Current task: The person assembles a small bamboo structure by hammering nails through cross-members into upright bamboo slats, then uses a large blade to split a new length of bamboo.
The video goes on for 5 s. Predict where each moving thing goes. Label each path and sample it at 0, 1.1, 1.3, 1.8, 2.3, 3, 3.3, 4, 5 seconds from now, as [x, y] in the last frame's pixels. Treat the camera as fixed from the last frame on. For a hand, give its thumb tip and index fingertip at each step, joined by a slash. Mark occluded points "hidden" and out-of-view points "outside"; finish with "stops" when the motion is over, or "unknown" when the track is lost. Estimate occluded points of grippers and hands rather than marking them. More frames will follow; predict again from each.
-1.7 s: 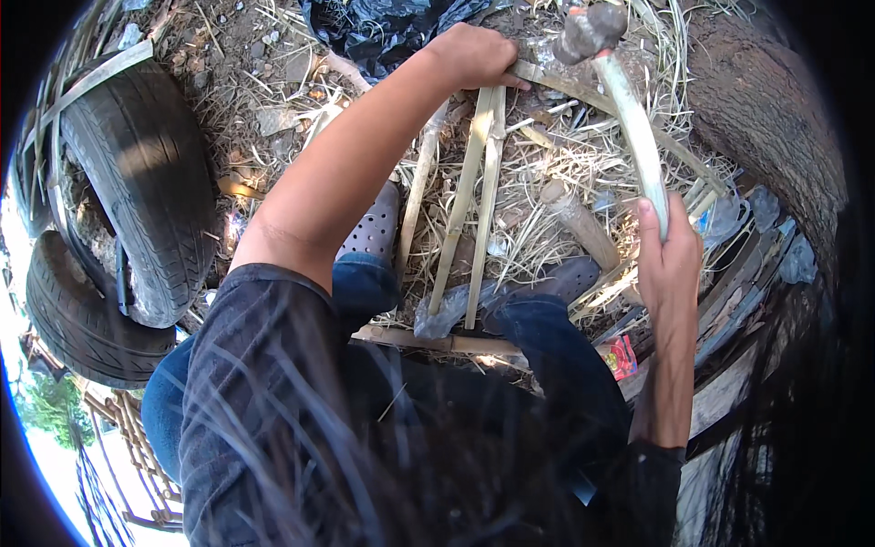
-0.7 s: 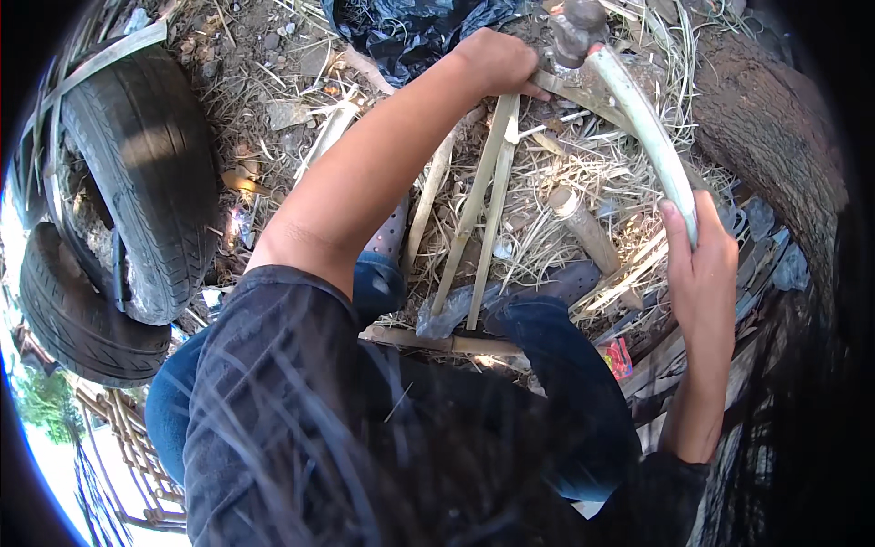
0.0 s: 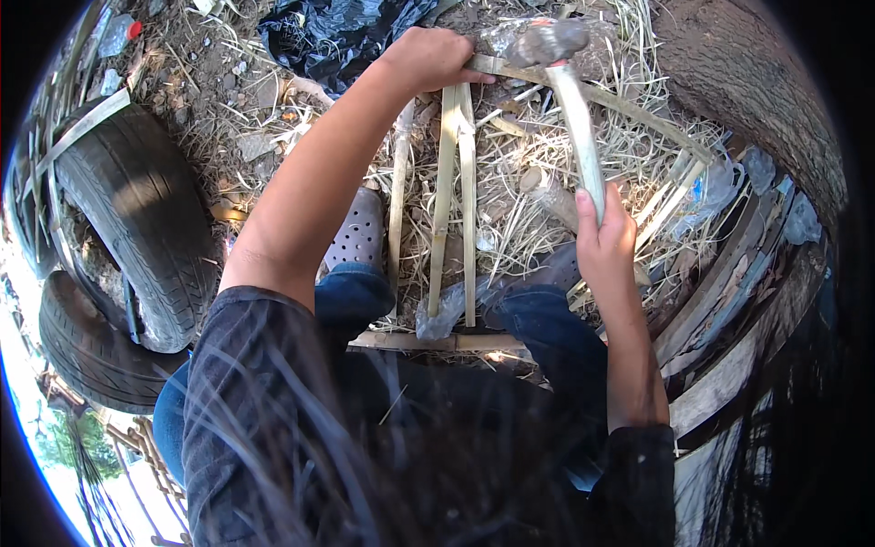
hammer with pale handle: [574, 115] [572, 115] [567, 114] [602, 107] [596, 85] [586, 76] [557, 87] [573, 74] [668, 244]
bamboo frame of nailed slats: [554, 79] [556, 86] [554, 81] [551, 76] [543, 76] [542, 78] [550, 77] [551, 83] [567, 92]
right hand: [582, 191]/[589, 199] [592, 186]/[594, 197] [588, 188]/[590, 199] [592, 181]/[591, 192] [613, 173]/[614, 177] [620, 163]/[639, 179] [608, 161]/[631, 168] [623, 154]/[640, 156] [668, 320]/[658, 329]

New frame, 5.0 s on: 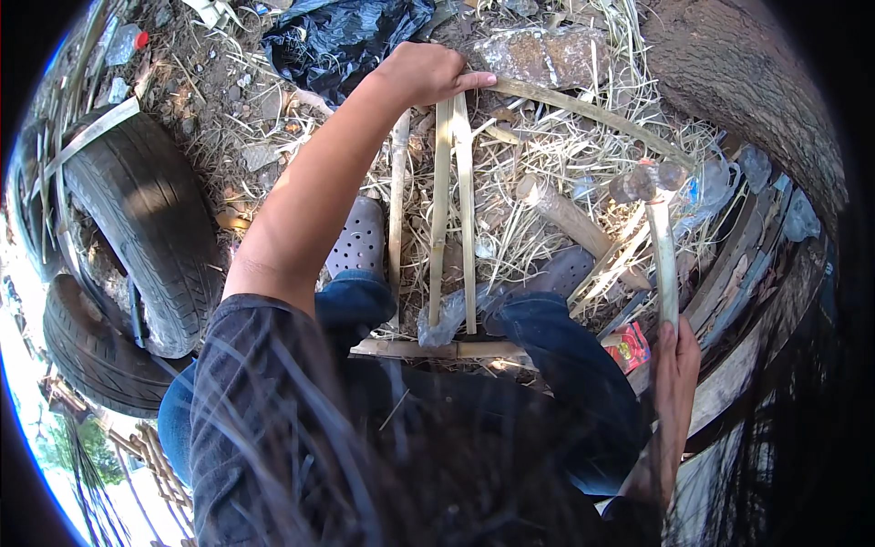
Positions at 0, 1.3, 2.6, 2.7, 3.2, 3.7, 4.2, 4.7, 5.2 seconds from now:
hammer with pale handle: [663, 246] [768, 344] [741, 311] [732, 312] [714, 309] [688, 285] [685, 288] [661, 246] [611, 165]
bamboo frame of nailed slats: [561, 100] [601, 424] [610, 138] [591, 124] [578, 115] [587, 119] [590, 120] [583, 115] [569, 107]
left hand: [494, 83]/[443, 78] [483, 528]/[522, 509] [481, 104]/[501, 87] [475, 92]/[491, 78] [492, 106]/[507, 70] [499, 104]/[510, 90] [499, 108]/[524, 91] [499, 102]/[497, 77] [491, 98]/[477, 81]
right hand: [665, 322]/[655, 332] [707, 426]/[690, 411] [695, 406]/[680, 386] [688, 401]/[670, 383] [680, 395]/[668, 388] [657, 381]/[651, 376] [657, 378]/[647, 377] [641, 339]/[638, 338] [618, 261]/[619, 262]

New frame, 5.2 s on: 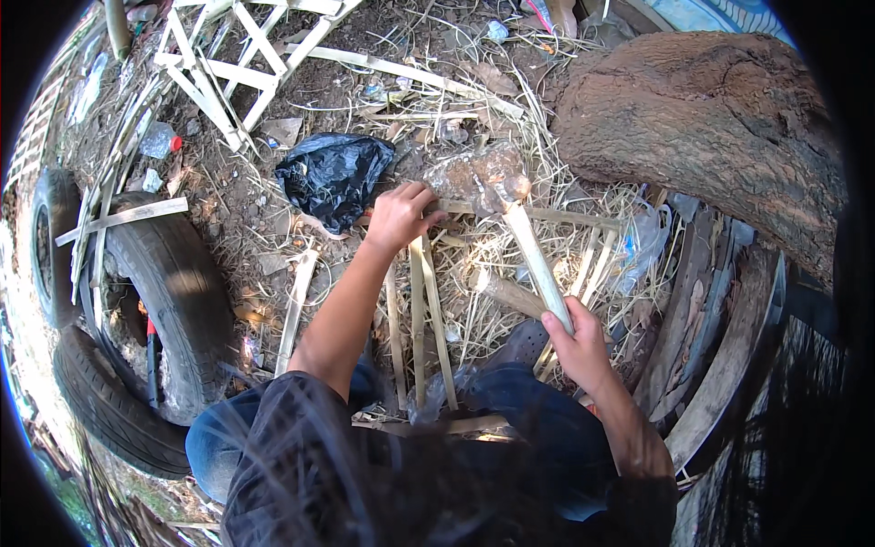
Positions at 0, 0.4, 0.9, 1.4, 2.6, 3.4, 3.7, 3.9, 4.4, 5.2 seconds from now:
hammer with pale handle: [528, 246] [522, 222] [501, 223] [486, 225] [484, 225] [483, 210] [484, 219] [497, 202] [489, 208] [493, 219]
left hand: [442, 213]/[431, 202] [436, 209]/[423, 197] [445, 212]/[427, 200] [452, 211]/[423, 195] [427, 212]/[418, 213] stops
right hand: [545, 315]/[550, 317] [530, 287]/[532, 296] [510, 278]/[518, 283] [506, 277]/[519, 281] [503, 274]/[518, 277] [505, 264]/[521, 270] [509, 268]/[520, 273] [508, 265]/[519, 270] [504, 267]/[517, 273] [517, 265]/[530, 270]

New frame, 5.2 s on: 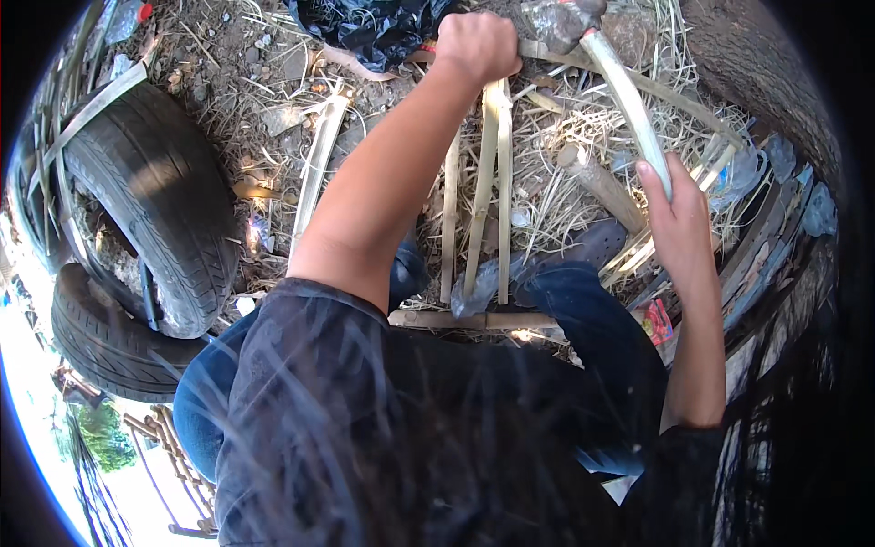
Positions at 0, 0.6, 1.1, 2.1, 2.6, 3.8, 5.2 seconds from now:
hammer with pale handle: [623, 90] [668, 74] [622, 76] [703, 234] [695, 238] hidden [600, 158]
bamboo frame of nailed slats: [591, 64] [600, 60] [612, 64] [603, 61] [607, 62] [707, 138] [677, 94]
left hand: [509, 56]/[495, 49] [506, 44]/[493, 41] [510, 43]/[501, 40] [546, 43]/[504, 34] [558, 55]/[484, 24] [402, 508]/[386, 490] [526, 60]/outside
right hand: [653, 163]/[656, 172] [678, 172]/[673, 189] [665, 162]/[678, 172] [703, 310]/[700, 312] [695, 319]/[691, 318] [830, 277]/[815, 300] [569, 165]/[564, 170]

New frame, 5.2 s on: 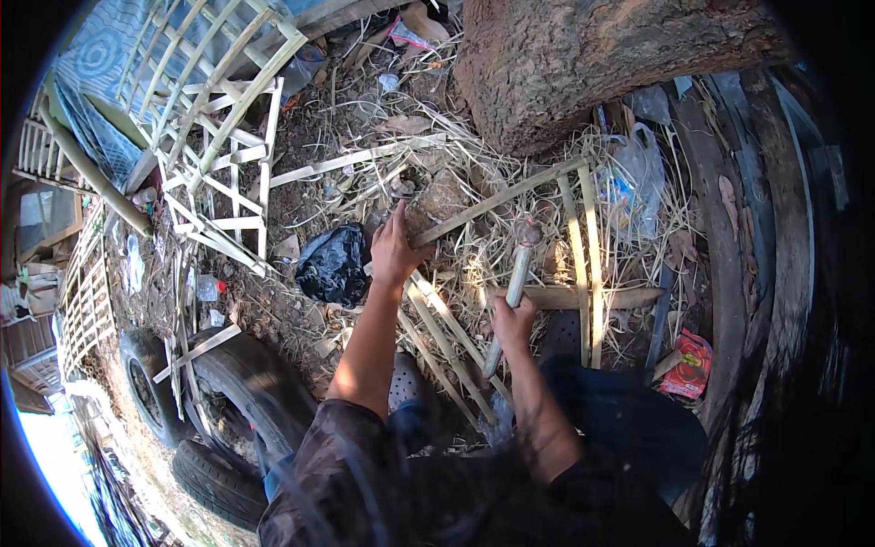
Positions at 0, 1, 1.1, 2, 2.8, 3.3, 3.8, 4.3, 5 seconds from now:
hammer with pale handle: [518, 276] [514, 270] [514, 271] [501, 277] [501, 274] [492, 273] [459, 278] [459, 282] [449, 279]
bamboo frame of nailed slats: [473, 213] [449, 250] [446, 250] [440, 251] [430, 247] [428, 252] [427, 250] [415, 255] [417, 255]
left hand: [432, 251]/[401, 199] [438, 278]/[390, 257] [437, 282]/[390, 257] [425, 283]/[395, 272] [426, 276]/[401, 275] [432, 281]/[410, 278] [419, 286]/[408, 280] stops
right hand: [497, 298]/[499, 303] [493, 289]/[497, 291] [493, 290]/[497, 292] [484, 298]/[490, 300] [485, 302]/[491, 305] [483, 302]/[490, 305] [454, 311]/[466, 316] [459, 316]/[469, 318] [449, 309]/[459, 315]

